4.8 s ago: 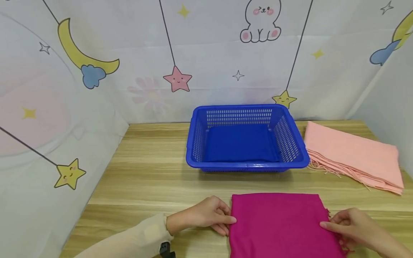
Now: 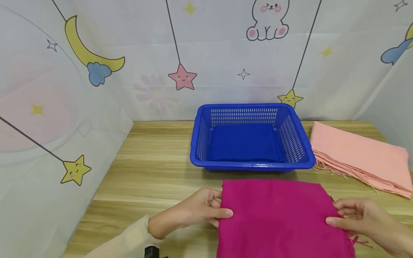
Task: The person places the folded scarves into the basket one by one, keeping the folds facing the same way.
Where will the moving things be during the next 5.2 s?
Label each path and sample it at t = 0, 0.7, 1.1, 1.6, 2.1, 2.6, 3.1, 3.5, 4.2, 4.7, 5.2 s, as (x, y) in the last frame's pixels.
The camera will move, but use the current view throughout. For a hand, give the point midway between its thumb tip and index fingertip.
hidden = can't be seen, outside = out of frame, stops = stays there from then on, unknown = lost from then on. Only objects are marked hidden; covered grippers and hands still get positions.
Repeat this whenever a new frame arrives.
magenta folded scarf: (281, 222) (277, 216) (274, 210) (268, 202) (263, 193) (260, 181) (258, 172) (257, 166) (253, 155) (252, 150) (254, 142)
left hand: (229, 209) (223, 203) (222, 196) (216, 187) (213, 177) (210, 167) (207, 160) (205, 155) (205, 146) (204, 139) (205, 132)
right hand: (320, 213) (318, 205) (315, 198) (309, 189) (305, 179) (301, 169) (299, 158) (297, 152) (292, 141) (290, 135) (290, 126)

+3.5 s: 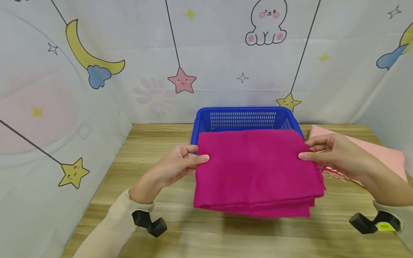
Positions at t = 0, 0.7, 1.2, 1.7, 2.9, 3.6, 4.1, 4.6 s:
magenta folded scarf: (256, 168) (252, 158) (251, 153) (253, 145) (249, 132) (247, 129) stops
left hand: (205, 157) (204, 149) (203, 142) (205, 135) (204, 124) (201, 119) stops
right hand: (295, 155) (290, 144) (288, 138) (289, 130) (282, 115) (278, 113) (277, 114) (275, 116)

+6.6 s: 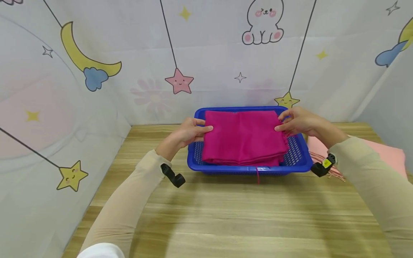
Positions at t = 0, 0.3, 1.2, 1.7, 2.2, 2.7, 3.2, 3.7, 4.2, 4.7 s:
left hand: (206, 125) (207, 126) (209, 126) (213, 128) (214, 128) (214, 127) (215, 128) (215, 130) (213, 132) (210, 129)
right hand: (271, 125) (270, 127) (269, 127) (269, 128) (269, 129) stops

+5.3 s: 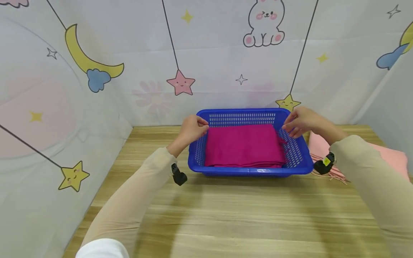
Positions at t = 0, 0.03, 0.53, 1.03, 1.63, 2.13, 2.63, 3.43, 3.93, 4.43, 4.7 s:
peach folded scarf: (386, 159) (386, 159) (386, 159) (386, 159) (386, 159) (386, 159) (361, 161) (361, 162) (363, 163) (360, 161) (358, 161)
left hand: (205, 126) (205, 126) (202, 123) (197, 124) (191, 127) stops
right hand: (279, 128) (280, 128) (300, 129) (308, 143) (305, 153) (304, 158) (305, 160) (308, 157) (307, 158) (306, 159) (305, 160)

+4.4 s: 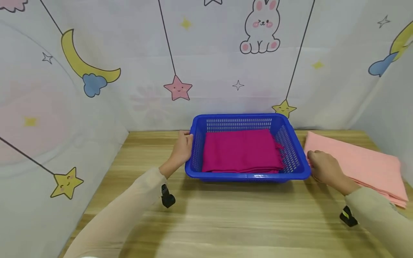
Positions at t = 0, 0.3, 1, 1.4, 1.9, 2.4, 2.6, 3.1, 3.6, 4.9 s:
right hand: (302, 163) (301, 164) (303, 165) (302, 165) (303, 166) (304, 167) (304, 168) (306, 171) (306, 172) (307, 176)

